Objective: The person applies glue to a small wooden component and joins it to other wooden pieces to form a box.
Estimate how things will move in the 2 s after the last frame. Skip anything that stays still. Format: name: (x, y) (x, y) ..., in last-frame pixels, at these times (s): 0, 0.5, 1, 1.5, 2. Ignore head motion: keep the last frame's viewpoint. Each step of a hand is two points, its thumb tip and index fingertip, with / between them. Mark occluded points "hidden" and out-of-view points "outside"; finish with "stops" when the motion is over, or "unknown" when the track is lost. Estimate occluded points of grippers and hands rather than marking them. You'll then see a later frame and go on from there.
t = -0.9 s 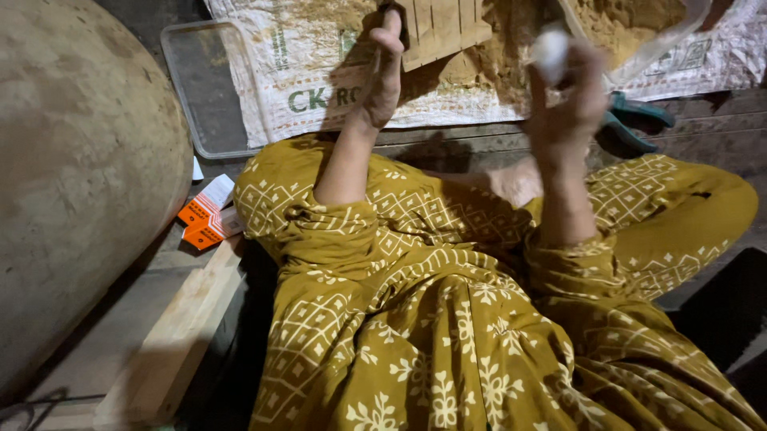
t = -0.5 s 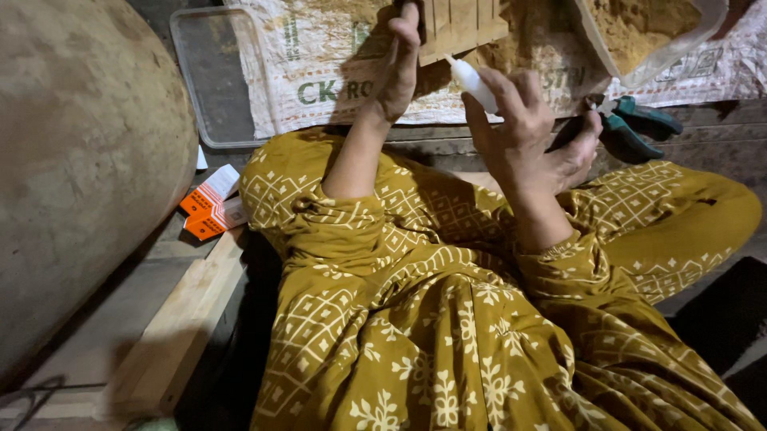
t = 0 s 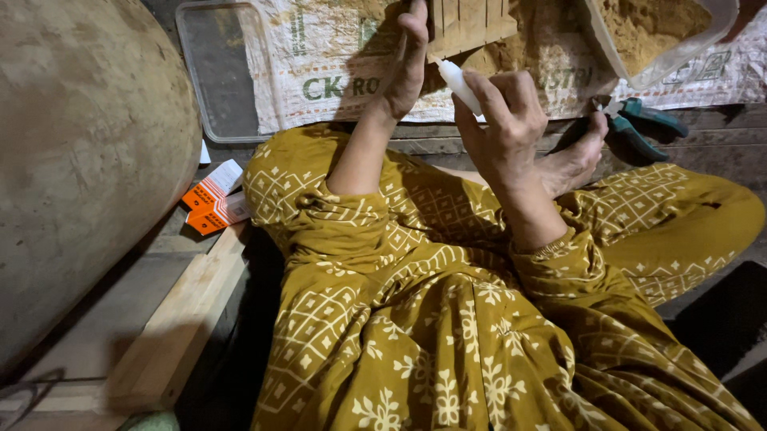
small white glue bottle: (459, 86) (457, 88) (460, 86) (476, 82) (494, 77)
right hand: (462, 84)/(469, 72) (466, 82)/(465, 75) (467, 80)/(467, 76) (481, 77)/(483, 72) (498, 77)/(502, 65)

